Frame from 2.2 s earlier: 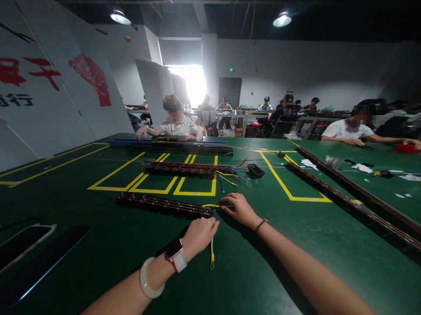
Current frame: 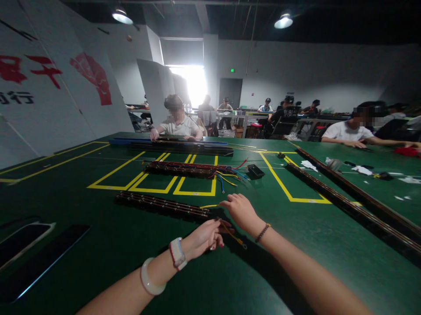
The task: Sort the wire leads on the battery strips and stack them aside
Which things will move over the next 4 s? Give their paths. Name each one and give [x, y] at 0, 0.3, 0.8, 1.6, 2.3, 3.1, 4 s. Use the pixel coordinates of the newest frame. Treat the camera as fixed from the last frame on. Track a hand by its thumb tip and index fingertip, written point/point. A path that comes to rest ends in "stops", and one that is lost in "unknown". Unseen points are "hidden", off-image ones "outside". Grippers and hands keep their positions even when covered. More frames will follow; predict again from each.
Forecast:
left hand: [223, 220]/[227, 225] [224, 221]/[226, 227] [220, 216]/[223, 227] [222, 223]/[218, 229] [226, 220]/[225, 231] [220, 211]/[223, 219] [222, 217]/[225, 223]
right hand: [228, 209]/[222, 206] [226, 210]/[219, 207] [224, 208]/[219, 206] [215, 215]/[216, 204] [223, 214]/[222, 212] [218, 226]/[219, 221] [230, 204]/[223, 202]

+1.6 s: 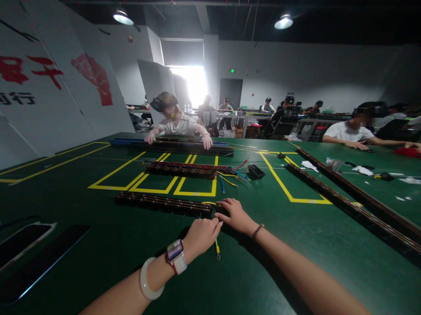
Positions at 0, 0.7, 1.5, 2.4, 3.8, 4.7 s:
left hand: [223, 223]/[218, 229] [226, 220]/[226, 231] [221, 211]/[224, 219] [222, 218]/[225, 223] [220, 226]/[215, 230] [226, 220]/[228, 232]
right hand: [216, 215]/[216, 205] [224, 214]/[223, 212] [218, 226]/[220, 222] [230, 204]/[223, 202] [218, 214]/[216, 204] [226, 212]/[224, 212]

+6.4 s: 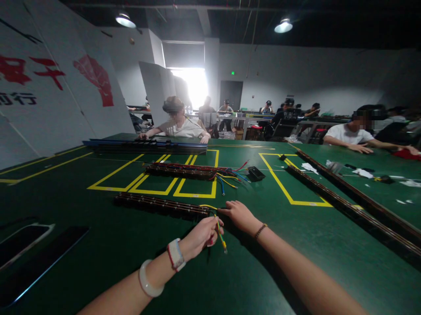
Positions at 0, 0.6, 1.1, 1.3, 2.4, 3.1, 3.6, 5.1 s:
left hand: [218, 218]/[222, 225] [216, 223]/[214, 231] [227, 235]/[218, 241] [228, 234]/[218, 244] [217, 216]/[219, 220] [216, 214]/[221, 223] [220, 216]/[222, 224] [226, 233]/[221, 242]
right hand: [227, 214]/[218, 211] [224, 214]/[218, 211] [215, 226]/[214, 205] [217, 224]/[214, 204] [218, 228]/[216, 224] [225, 223]/[220, 222] [225, 216]/[218, 212] [217, 224]/[215, 207]

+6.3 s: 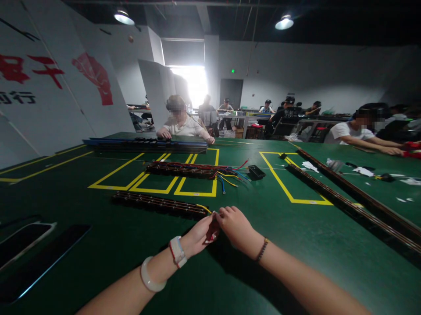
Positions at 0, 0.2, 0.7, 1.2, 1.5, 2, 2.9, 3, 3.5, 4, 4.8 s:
left hand: [217, 214]/[217, 221] [216, 213]/[219, 221] [220, 215]/[224, 221] [219, 215]/[223, 220] [219, 214]/[219, 223] [218, 223]/[214, 230] [226, 222]/[225, 232] [225, 219]/[228, 228] [216, 212]/[219, 220] [215, 215]/[220, 219] [218, 211]/[220, 221]
right hand: [219, 223]/[216, 218] [217, 224]/[219, 219] [226, 212]/[220, 208] [225, 216]/[217, 212] [226, 213]/[219, 211] [220, 216]/[216, 207] [222, 213]/[220, 215] [222, 212]/[220, 213] [218, 224]/[217, 221] [221, 224]/[218, 220] [224, 216]/[216, 213]

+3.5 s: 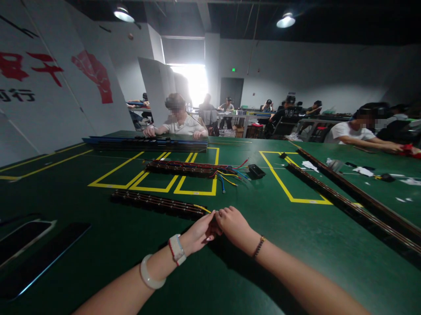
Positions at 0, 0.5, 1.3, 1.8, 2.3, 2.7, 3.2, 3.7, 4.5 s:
left hand: [216, 211]/[219, 219] [215, 213]/[219, 218] [217, 210]/[220, 220] [217, 215]/[215, 228] [217, 224]/[215, 231] [227, 234]/[220, 244] [226, 223]/[222, 235] [219, 212]/[227, 223] [216, 213]/[218, 217]
right hand: [217, 223]/[216, 220] [220, 223]/[217, 219] [223, 215]/[216, 212] [225, 211]/[218, 208] [217, 216]/[214, 206] [216, 226]/[212, 206] [221, 215]/[220, 213] [221, 217]/[221, 216] [220, 223]/[216, 218]

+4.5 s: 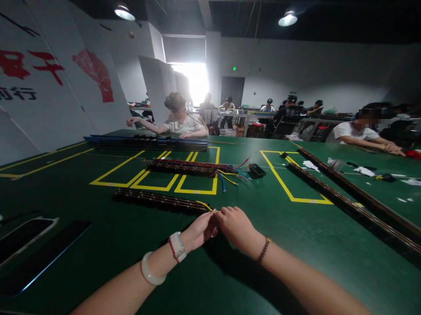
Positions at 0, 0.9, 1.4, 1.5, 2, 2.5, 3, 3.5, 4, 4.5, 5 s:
left hand: [217, 212]/[218, 216] [219, 211]/[220, 218] [217, 217]/[213, 226] [217, 218]/[212, 226] [225, 230]/[219, 238] [226, 224]/[219, 236] [223, 218]/[226, 231] [215, 208]/[217, 216] [214, 209]/[214, 216] [219, 214]/[219, 219] [221, 211]/[221, 220]
right hand: [220, 222]/[217, 217] [225, 214]/[218, 209] [225, 210]/[217, 203] [226, 209]/[218, 203] [215, 220]/[210, 205] [221, 214]/[219, 210] [222, 213]/[218, 213] [218, 221]/[214, 219] [220, 222]/[213, 217] [221, 217]/[216, 211] [221, 216]/[216, 213]

